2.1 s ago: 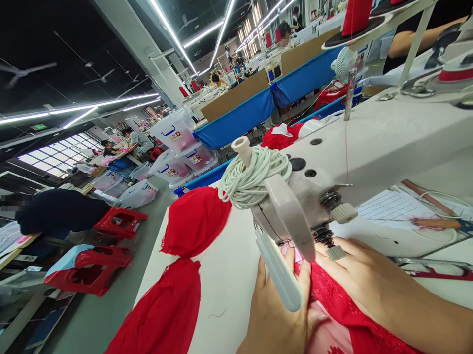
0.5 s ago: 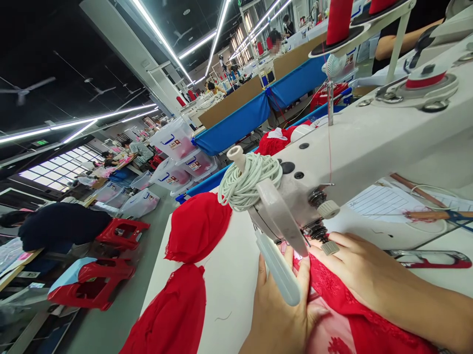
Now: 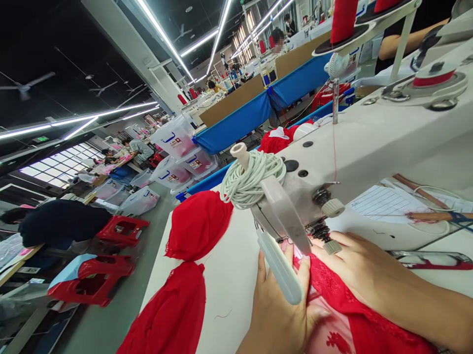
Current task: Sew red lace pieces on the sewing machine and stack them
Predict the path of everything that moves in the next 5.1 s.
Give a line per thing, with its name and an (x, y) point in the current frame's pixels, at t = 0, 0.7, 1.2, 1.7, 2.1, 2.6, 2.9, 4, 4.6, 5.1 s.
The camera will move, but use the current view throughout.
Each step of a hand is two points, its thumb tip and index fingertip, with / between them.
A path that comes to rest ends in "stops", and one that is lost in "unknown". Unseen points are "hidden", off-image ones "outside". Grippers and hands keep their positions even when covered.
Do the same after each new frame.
red lace piece: (349, 315) (351, 312) (351, 316) (354, 315) (355, 315) (356, 315) (357, 314) (360, 313) stops
left hand: (331, 312)/(305, 258) (337, 328)/(303, 258) (337, 327)/(306, 260) (336, 322)/(306, 257) (346, 334)/(308, 259) (344, 343)/(309, 262) outside/(309, 263) (340, 325)/(308, 257) (340, 326)/(308, 258) (344, 333)/(308, 259)
right hand: (331, 257)/(317, 259) (339, 266)/(321, 270) (343, 263)/(320, 266) (330, 257)/(316, 261) (339, 263)/(327, 275) (329, 263)/(329, 272) (327, 258)/(330, 268) (326, 250)/(319, 257) (321, 225)/(326, 243) (325, 225)/(324, 242)

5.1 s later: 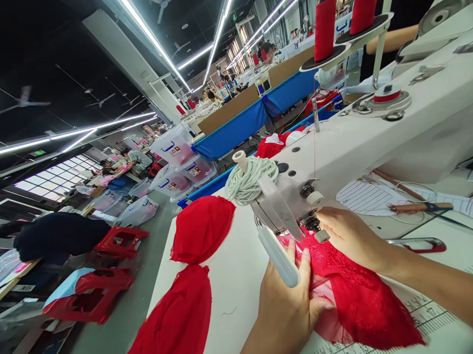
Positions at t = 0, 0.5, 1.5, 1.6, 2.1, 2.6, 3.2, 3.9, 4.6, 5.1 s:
red lace piece: (353, 293) (355, 294) (334, 339) (335, 351) outside outside outside outside outside (336, 323)
red-handled thread snips: (415, 245) (415, 245) (415, 245) (415, 245) (415, 245) (406, 250) (329, 289) (370, 297) (367, 291) (339, 338)
left hand: (338, 314)/(305, 252) (339, 313)/(305, 252) outside/(314, 328) (295, 311)/(300, 313) (297, 296)/(289, 306) (318, 301)/(309, 301) (334, 315)/(333, 322) (323, 303)/(322, 292) (311, 286)/(310, 295) (311, 297)/(307, 285)

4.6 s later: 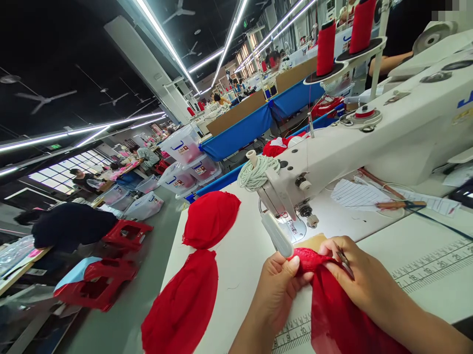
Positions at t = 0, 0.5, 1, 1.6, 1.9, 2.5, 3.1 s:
red lace piece: (334, 310) (319, 285) (319, 291) (340, 280) (327, 286) (323, 281) (330, 290)
red-handled thread snips: (344, 262) (321, 298) (339, 303) (376, 249) (343, 271) (333, 293) (328, 266)
left hand: (301, 255)/(300, 264) (300, 264)/(299, 258) (301, 265)/(299, 275) (306, 267)/(306, 270) (302, 264)/(304, 267) (310, 268)/(315, 271) (306, 266)/(311, 269)
right hand: (330, 257)/(326, 254) (330, 298)/(319, 287) (332, 292)/(333, 305) (353, 241)/(347, 234) (324, 265)/(320, 263) (322, 268)/(312, 273) (333, 276)/(322, 254)

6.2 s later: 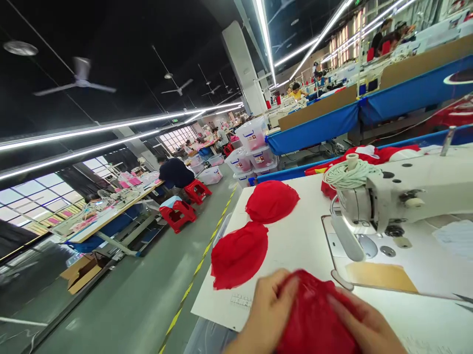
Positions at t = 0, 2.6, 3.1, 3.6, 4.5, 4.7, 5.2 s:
red lace piece: (239, 255) (241, 257) (261, 264) (389, 332) (381, 325) (375, 314) (373, 295)
left hand: (299, 277)/(305, 292) (244, 226)/(242, 222) (265, 236)/(272, 246) (356, 281)/(357, 279) (353, 260)/(354, 267) (360, 264)/(360, 263) (324, 252)/(329, 257)

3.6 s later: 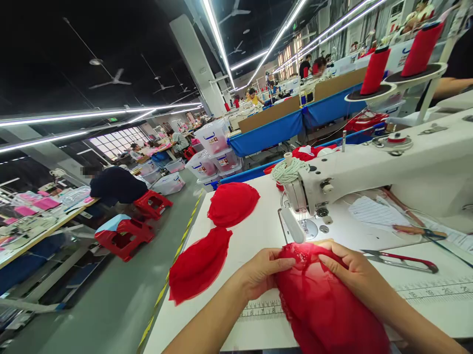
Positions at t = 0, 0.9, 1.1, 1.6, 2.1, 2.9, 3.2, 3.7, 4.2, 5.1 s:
red lace piece: (325, 298) (320, 292) (317, 284) (316, 269) (311, 267) (345, 300) (358, 292) (352, 281) (352, 276) (331, 274)
left hand: (299, 263)/(302, 261) (297, 245)/(299, 252) (301, 248)/(303, 246) (277, 244)/(282, 248) (277, 248)/(275, 243) (315, 295)/(308, 258) (315, 257)/(321, 272) (318, 248)/(322, 261) (317, 248)/(326, 256) (292, 232)/(293, 234)
right hand: (317, 255)/(309, 258) (337, 266)/(327, 259) (322, 297)/(322, 279) (373, 286)/(378, 280) (363, 281)/(365, 288) (342, 262)/(333, 262) (346, 249)/(347, 257) (349, 245)/(345, 245) (345, 243)/(336, 241) (360, 254)/(356, 243)

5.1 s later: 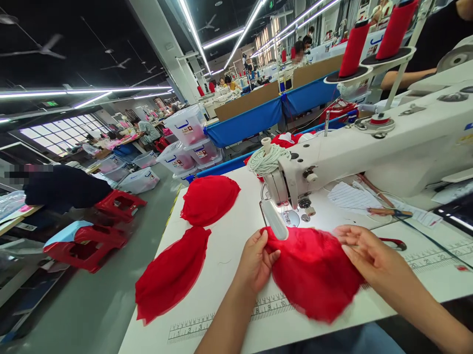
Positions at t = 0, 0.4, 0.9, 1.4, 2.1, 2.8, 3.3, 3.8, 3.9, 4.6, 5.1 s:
red lace piece: (315, 270) (303, 259) (307, 275) (312, 304) (316, 289) (314, 297) (317, 294) (323, 304) (323, 307) (324, 318) (306, 330)
red-handled thread snips: (392, 244) (392, 244) (392, 244) (392, 244) (367, 239) (296, 244) (357, 231) (372, 234) stops
left hand: (274, 228)/(275, 229) (263, 226)/(264, 226) (277, 231)/(275, 230) (300, 251)/(311, 259) (289, 241)/(290, 259) (290, 244)/(299, 257) (301, 255)/(300, 266) (295, 263)/(288, 266) (287, 263)/(288, 269) (288, 274)/(303, 277) (321, 312)/(307, 296)
right hand: (342, 244)/(337, 232) (365, 265)/(342, 258) (350, 295)/(330, 291) (292, 244)/(287, 248) (365, 245)/(363, 245) (313, 244)/(294, 238) (361, 240)/(349, 223) (309, 263)/(311, 268) (310, 268)/(312, 270) (324, 270)/(313, 266) (312, 291)/(314, 297)

